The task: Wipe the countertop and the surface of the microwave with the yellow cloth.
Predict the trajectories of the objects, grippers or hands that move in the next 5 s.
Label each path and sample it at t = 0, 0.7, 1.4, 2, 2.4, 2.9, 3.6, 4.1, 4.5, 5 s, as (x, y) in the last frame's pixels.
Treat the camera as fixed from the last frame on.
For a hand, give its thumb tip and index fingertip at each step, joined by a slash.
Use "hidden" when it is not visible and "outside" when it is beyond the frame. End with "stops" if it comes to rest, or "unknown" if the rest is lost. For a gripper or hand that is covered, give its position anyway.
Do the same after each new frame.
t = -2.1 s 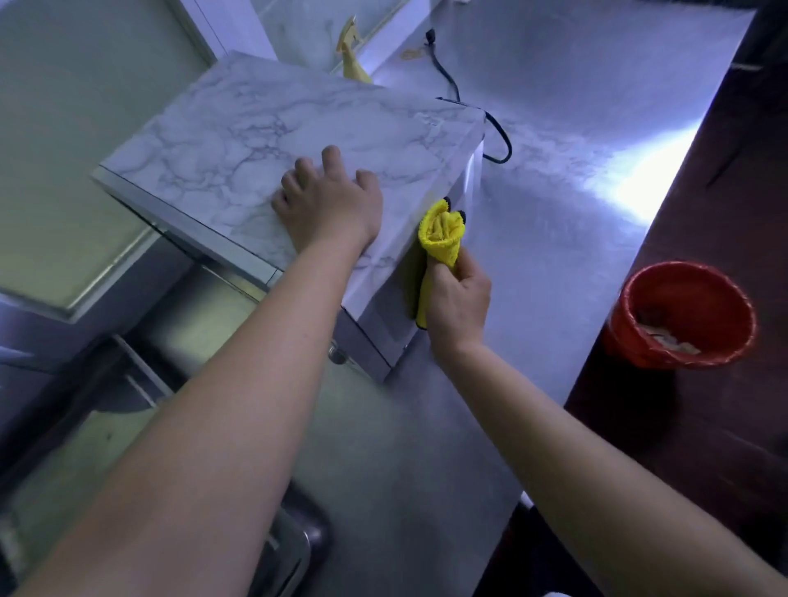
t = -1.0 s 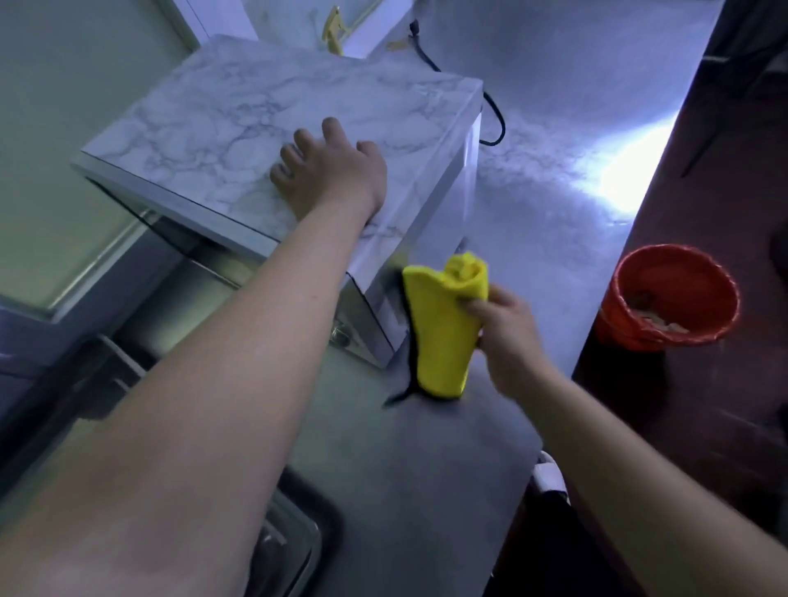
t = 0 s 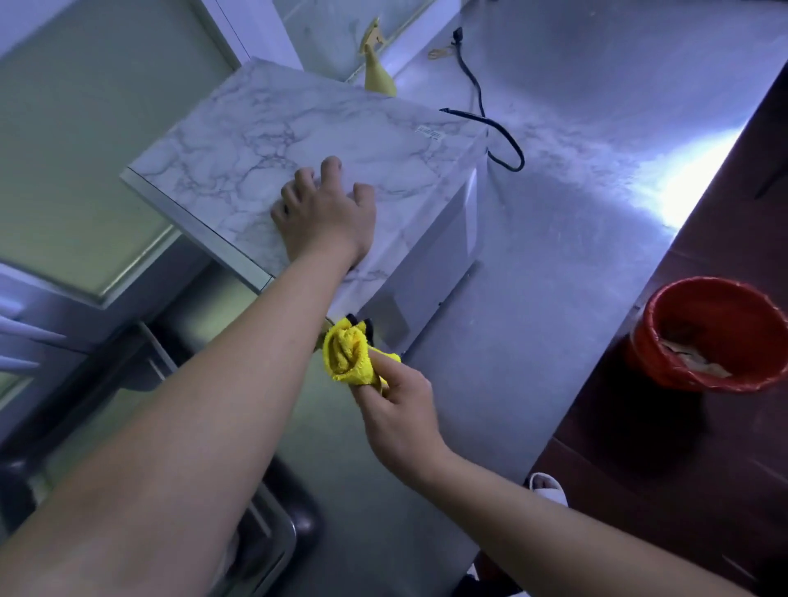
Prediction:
yellow cloth with black trim: (351, 352) (518, 193) (344, 408) (519, 348) (522, 163) (463, 297) (600, 326) (668, 285) (669, 133) (613, 218)
left hand: (352, 185)/(335, 171) (352, 184)/(331, 173) (353, 184)/(329, 169) (350, 185)/(332, 178) (353, 186)/(334, 170) (351, 186)/(335, 168) (351, 188)/(329, 176) (567, 301)/(597, 296) (565, 292)/(572, 286) (462, 289)/(457, 284)
right hand: (351, 374)/(336, 377) (517, 187)/(506, 171) (329, 411)/(320, 404) (524, 344)/(516, 318) (525, 165)/(520, 143) (476, 271)/(468, 270) (640, 296)/(625, 295) (709, 254)/(695, 236) (686, 133)/(675, 134) (580, 142)/(596, 166)

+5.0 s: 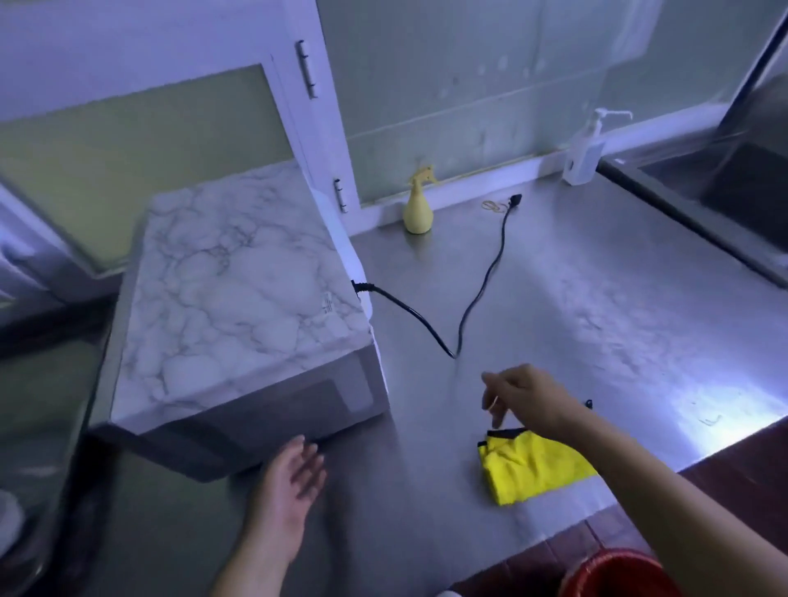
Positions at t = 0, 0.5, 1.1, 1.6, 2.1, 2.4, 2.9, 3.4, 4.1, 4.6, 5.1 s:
marble-patterned microwave: (240, 314) (255, 304) (274, 312) (275, 321) (300, 333) (313, 344) (315, 374) (290, 362) (222, 315) (213, 317) (213, 317)
left hand: (301, 449)/(307, 439) (164, 352)/(130, 411) (165, 359)/(100, 417) (162, 359)/(93, 400) (142, 356)/(131, 359) (129, 340)/(141, 342) (123, 512)/(91, 463) (66, 466)/(53, 443) (12, 362)/(10, 350) (170, 453)/(173, 452) (358, 529)/(372, 522)
right hand: (481, 377)/(486, 408) (269, 244)/(274, 217) (244, 183)/(271, 172) (263, 180)/(292, 165) (349, 198)/(385, 184) (390, 224)/(435, 215) (462, 288)/(488, 274) (433, 293)/(461, 277) (325, 271)/(359, 263) (538, 444)/(556, 426) (535, 457)/(507, 432)

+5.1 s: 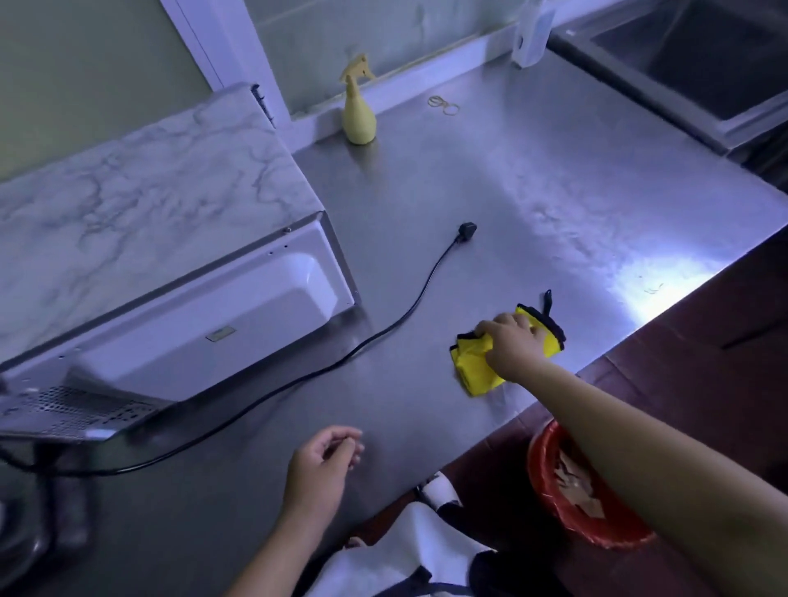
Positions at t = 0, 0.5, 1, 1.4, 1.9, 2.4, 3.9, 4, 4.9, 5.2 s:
yellow cloth with black trim: (495, 357) (454, 335) (292, 456) (324, 412) (347, 460) (343, 467) (341, 434) (343, 432) (345, 442) (421, 370)
left hand: (349, 443)/(360, 435) (329, 452)/(338, 442) (232, 439)/(278, 438) (277, 451)/(271, 409) (316, 522)/(317, 495) (318, 468)/(311, 462) (341, 433)/(334, 399) (344, 433)/(337, 402) (302, 494)/(304, 483) (320, 462)/(325, 454)
right hand: (504, 350)/(476, 333) (451, 360)/(438, 356) (348, 443)/(330, 448) (384, 405)/(377, 402) (387, 511)/(393, 505) (375, 519)/(378, 509) (351, 421)/(351, 384) (351, 421)/(351, 385) (345, 424)/(351, 407) (432, 363)/(430, 356)

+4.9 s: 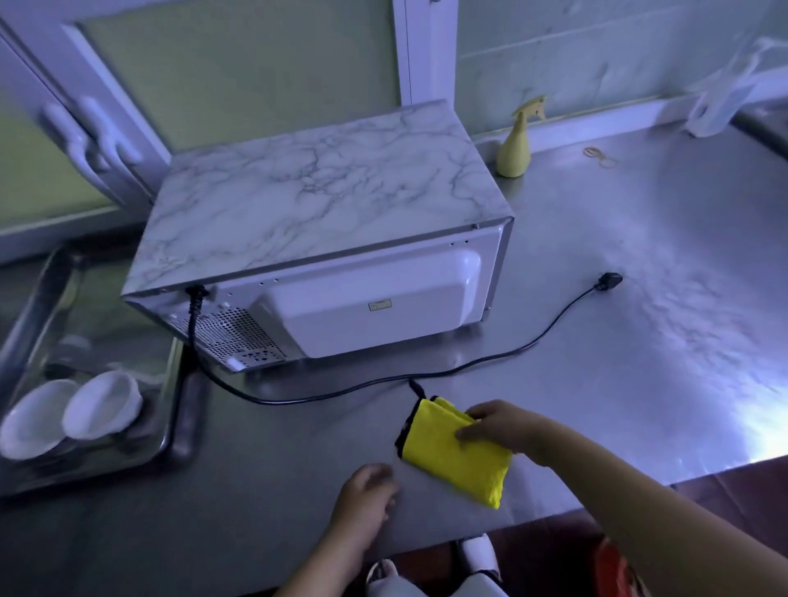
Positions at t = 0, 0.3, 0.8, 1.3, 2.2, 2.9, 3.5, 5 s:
yellow cloth with black trim: (453, 449) (557, 402) (695, 430) (716, 413) hidden hidden hidden (689, 423)
black power cord with plug: (388, 379) (388, 379) (388, 379) (410, 415) (242, 434) (187, 539) (169, 505) (169, 428)
left hand: (392, 487)/(396, 477) (419, 461)/(427, 455) (474, 381)/(466, 349) (510, 389)/(517, 385) (28, 388)/(42, 351) outside outside (442, 454)/(458, 450)
right hand: (455, 432)/(457, 419) (565, 400)/(563, 393) (706, 460)/(732, 447) (626, 390)/(617, 397) (118, 398)/(85, 419) (48, 498)/(48, 500) (189, 445)/(183, 448) (638, 420)/(680, 407)

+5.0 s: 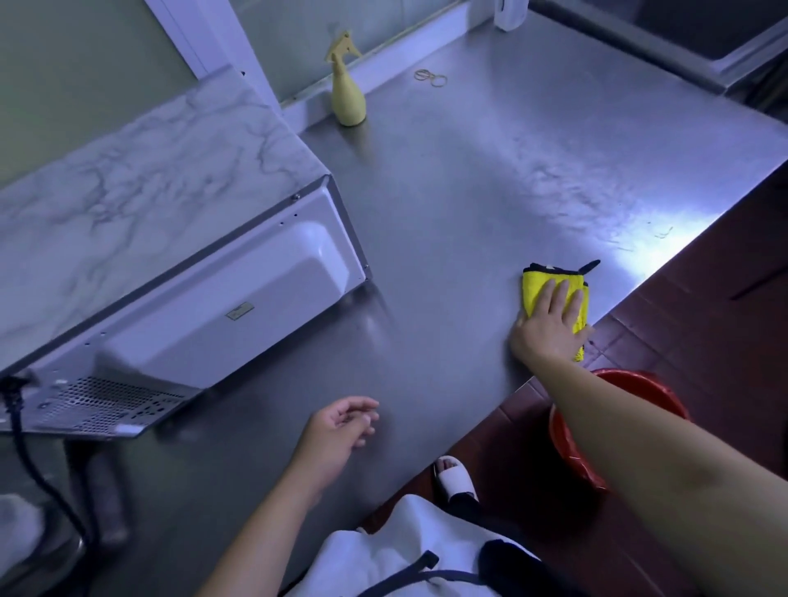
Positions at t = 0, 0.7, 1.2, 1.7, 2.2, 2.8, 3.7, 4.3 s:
yellow cloth with black trim: (554, 299) (285, 540) outside (213, 473) (311, 162) (332, 202) (341, 369) (389, 322)
left hand: (364, 420)/(375, 409) (259, 487)/(268, 438) outside/(108, 550) (186, 279)/(199, 249) (204, 218)/(198, 185) (201, 219)/(198, 183) (203, 216)/(199, 185) (205, 213)/(198, 182)
right hand: (523, 311)/(551, 286) (343, 487)/(324, 493) outside/(126, 525) (238, 404)/(246, 403) (310, 187)/(337, 126) (334, 210)/(359, 183) (339, 339)/(338, 345) (408, 282)/(409, 291)

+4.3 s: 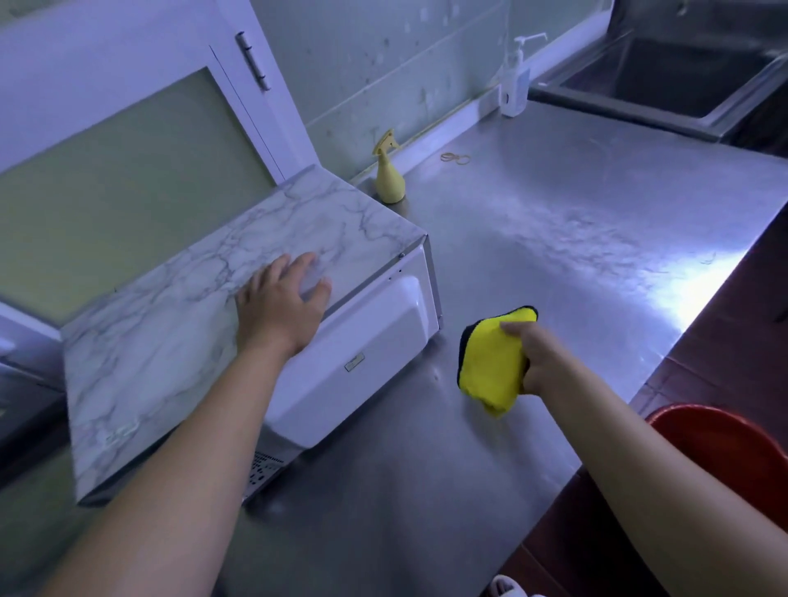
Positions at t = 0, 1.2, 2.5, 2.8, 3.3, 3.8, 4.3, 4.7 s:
yellow cloth with black trim: (495, 359) (406, 312) (435, 330) (421, 360) (359, 351) (448, 424) (366, 340) (374, 367)
right hand: (499, 323)/(495, 333) (406, 349)/(399, 308) (432, 325)/(422, 326) (436, 339)/(423, 344) (333, 383)/(346, 337) (453, 393)/(446, 397) (338, 384)/(329, 341) (377, 395)/(353, 368)

